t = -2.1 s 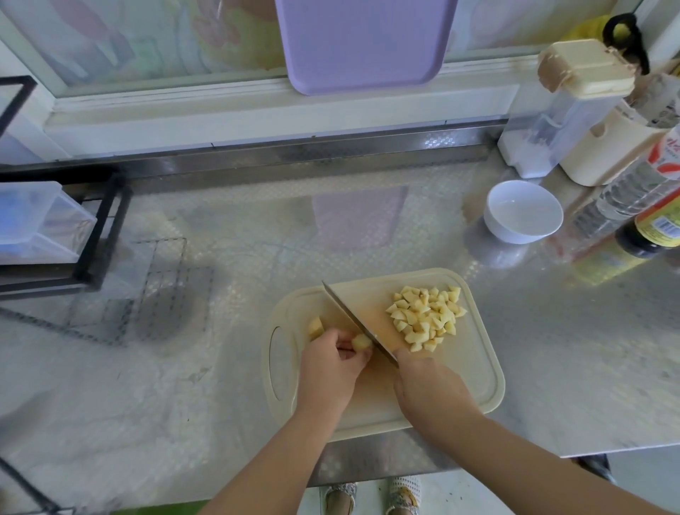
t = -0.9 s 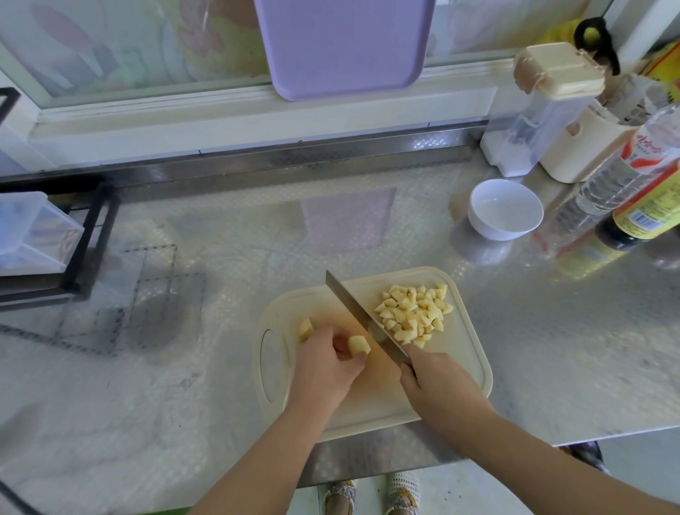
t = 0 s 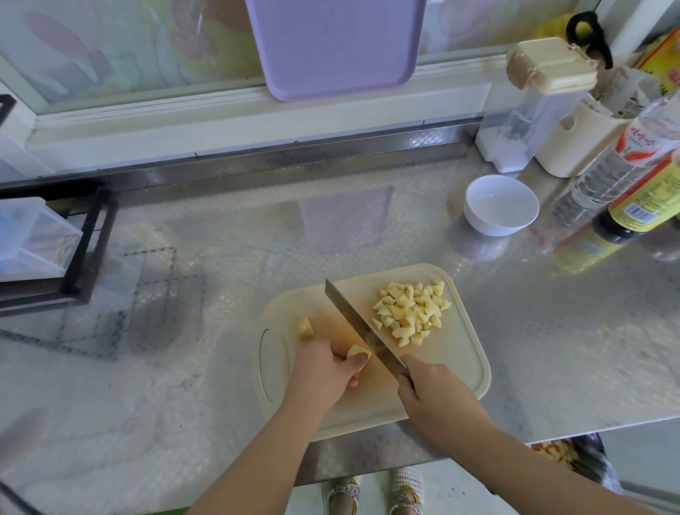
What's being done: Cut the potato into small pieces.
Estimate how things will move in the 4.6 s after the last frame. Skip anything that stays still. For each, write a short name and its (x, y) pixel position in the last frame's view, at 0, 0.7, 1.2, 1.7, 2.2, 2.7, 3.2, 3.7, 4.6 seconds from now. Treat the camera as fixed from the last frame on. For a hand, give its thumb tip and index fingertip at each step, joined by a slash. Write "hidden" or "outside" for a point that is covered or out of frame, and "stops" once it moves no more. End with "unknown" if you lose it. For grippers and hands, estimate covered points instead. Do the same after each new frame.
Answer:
kitchen knife with black handle: (379, 346) (373, 351) (374, 344) (382, 342) (376, 346) (375, 343) (392, 336) (370, 349) (366, 349)
left hand: (366, 357)/(351, 362) (359, 360)/(352, 362) (362, 361)/(352, 359) (365, 359)/(354, 345) (362, 357)/(355, 354) (366, 362)/(354, 359) (361, 366)/(367, 353) (356, 354)/(347, 356) (355, 353)/(349, 360)
right hand: (399, 374)/(402, 386) (389, 375)/(394, 389) (391, 367)/(390, 375) (401, 368)/(403, 378) (395, 369)/(399, 382) (392, 367)/(395, 378) (409, 362)/(411, 377) (390, 377)/(393, 387) (386, 375)/(387, 381)

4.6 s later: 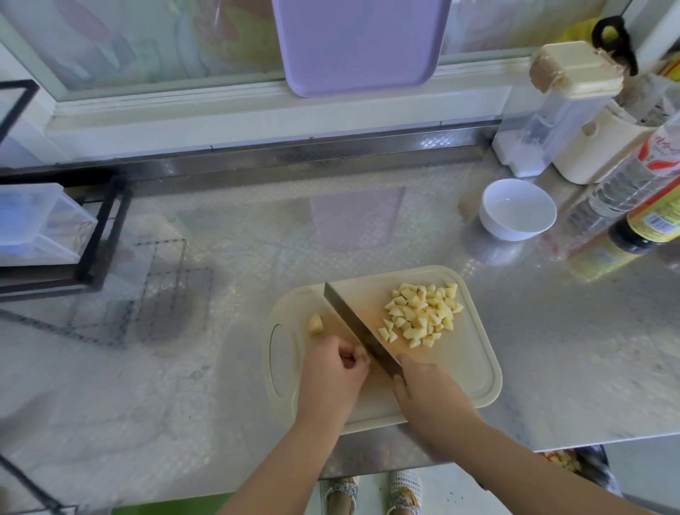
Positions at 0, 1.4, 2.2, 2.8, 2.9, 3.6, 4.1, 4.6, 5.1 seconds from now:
kitchen knife with black handle: (376, 347) (376, 350) (389, 342) (377, 341) (375, 343) (383, 334) (379, 341) (375, 343) (376, 345)
peeled potato chunk: (360, 354) (359, 353) (354, 341) stops
left hand: (365, 351)/(359, 358) (358, 354)/(358, 352) (358, 346)/(356, 336) (357, 349)/(356, 347) stops
right hand: (396, 374)/(396, 380) (390, 372)/(393, 384) (406, 366)/(408, 383) (401, 364)/(398, 369) (399, 367)/(396, 369) (402, 359)/(400, 367) (403, 362)/(394, 360) (398, 366)/(399, 368) (400, 368)/(400, 372)

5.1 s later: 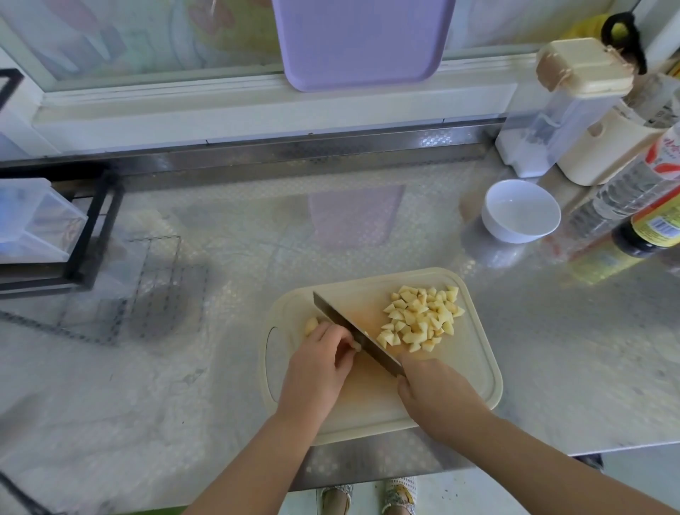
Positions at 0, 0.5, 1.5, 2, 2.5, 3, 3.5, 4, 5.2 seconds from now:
kitchen knife with black handle: (374, 349) (382, 348) (369, 355) (398, 336) (434, 325) (447, 344) (416, 320) (373, 342) (363, 341)
peeled potato chunk: (355, 345) (352, 351) (355, 348) (370, 342) hidden hidden hidden hidden hidden
peeled potato chunk: (311, 325) (311, 325) (311, 325) (311, 325) (311, 325) (311, 325) (311, 325) (318, 327) (346, 342)
left hand: (353, 354)/(352, 348) (354, 363)/(348, 356) (353, 362)/(350, 360) (368, 350)/(367, 349) (370, 297)/(371, 287) (419, 317)/(422, 313) (315, 263)/(327, 252) (325, 333)/(329, 314) (352, 349)/(340, 340)
right hand: (399, 373)/(399, 377) (404, 373)/(409, 386) (397, 385)/(393, 385) (415, 364)/(417, 379) (457, 342)/(449, 330) (477, 349)/(458, 340) (445, 351)/(432, 340) (387, 369)/(387, 375) (390, 367)/(380, 357)

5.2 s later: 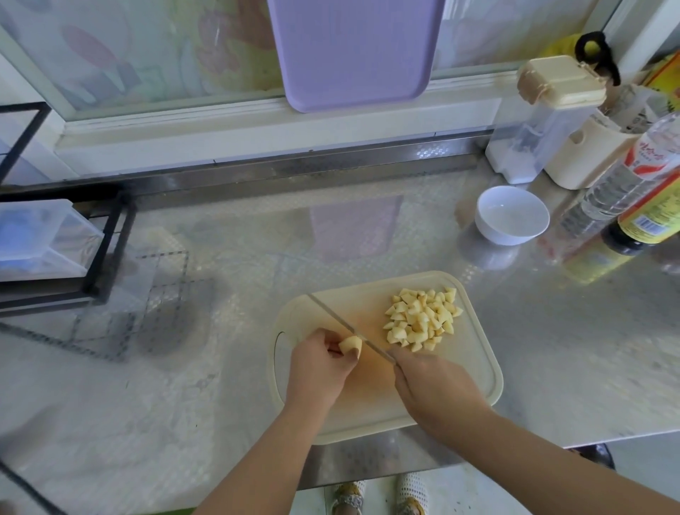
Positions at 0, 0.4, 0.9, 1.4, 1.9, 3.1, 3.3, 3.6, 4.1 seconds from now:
kitchen knife with black handle: (368, 342) (367, 346) (367, 345) (385, 344) (379, 353) (381, 348) (379, 349) stops
peeled potato chunk: (351, 344) (351, 345) (349, 346) (351, 351) (356, 354) stops
left hand: (357, 351)/(345, 343) (360, 351)/(350, 346) (356, 351)/(346, 344) (355, 353)/(344, 342) (361, 356)/(348, 354) (356, 365)/(355, 355) stops
right hand: (394, 366)/(384, 357) (396, 373)/(385, 365) (396, 372)/(395, 373) (405, 367)/(407, 382) (398, 378)/(403, 393) (403, 371)/(398, 373) (402, 370)/(400, 376) (398, 372)/(398, 378) (395, 373)/(396, 382)

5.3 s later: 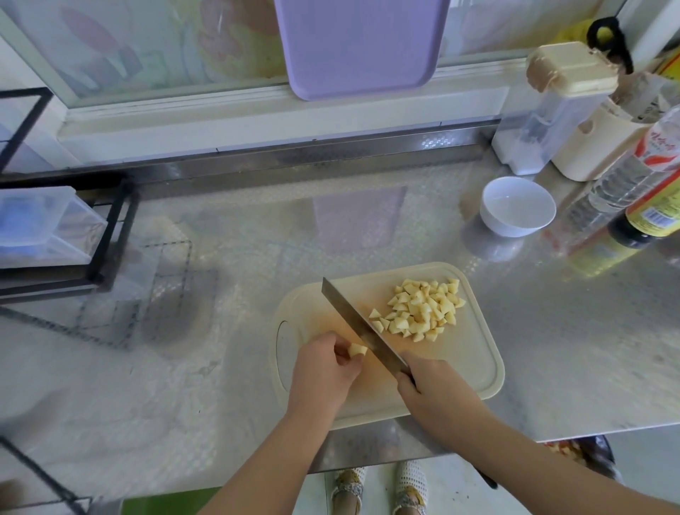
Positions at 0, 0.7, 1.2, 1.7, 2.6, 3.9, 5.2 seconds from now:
kitchen knife with black handle: (379, 346) (367, 350) (387, 334) (379, 342) (383, 336) (379, 331) (378, 332)
peeled potato chunk: (357, 349) (354, 352) (354, 347) (356, 346) (353, 345) (349, 328) (350, 331)
left hand: (361, 354)/(354, 352) (361, 354)/(352, 357) (359, 347)/(355, 346) (356, 350)/(355, 347) (352, 349)/(352, 345) (351, 324)/(348, 315) (347, 337)/(345, 332)
right hand: (398, 372)/(403, 389) (386, 377)/(390, 388) (406, 358)/(408, 373) (398, 364)/(401, 376) (401, 360)/(402, 370) (399, 353)/(397, 365) (396, 351)/(399, 368)

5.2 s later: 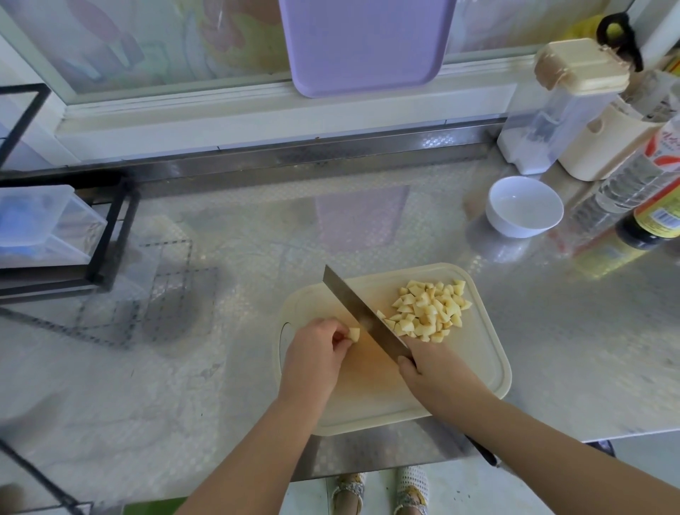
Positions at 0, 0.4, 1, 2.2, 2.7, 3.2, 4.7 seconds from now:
kitchen knife with black handle: (382, 334) (373, 340) (367, 341) (377, 342) (374, 346) (368, 345) (443, 342)
left hand: (351, 339)/(348, 334) (352, 340)/(351, 338) (351, 345)/(350, 344) (358, 351)/(355, 346) (357, 349)/(354, 347) (357, 347)/(351, 349) (429, 319)/(421, 316)
right hand: (402, 354)/(404, 371) (394, 360)/(397, 370) (392, 365)/(391, 368) (400, 367)/(403, 379) (396, 371)/(400, 384) (386, 366)/(390, 374) (470, 340)/(454, 335)

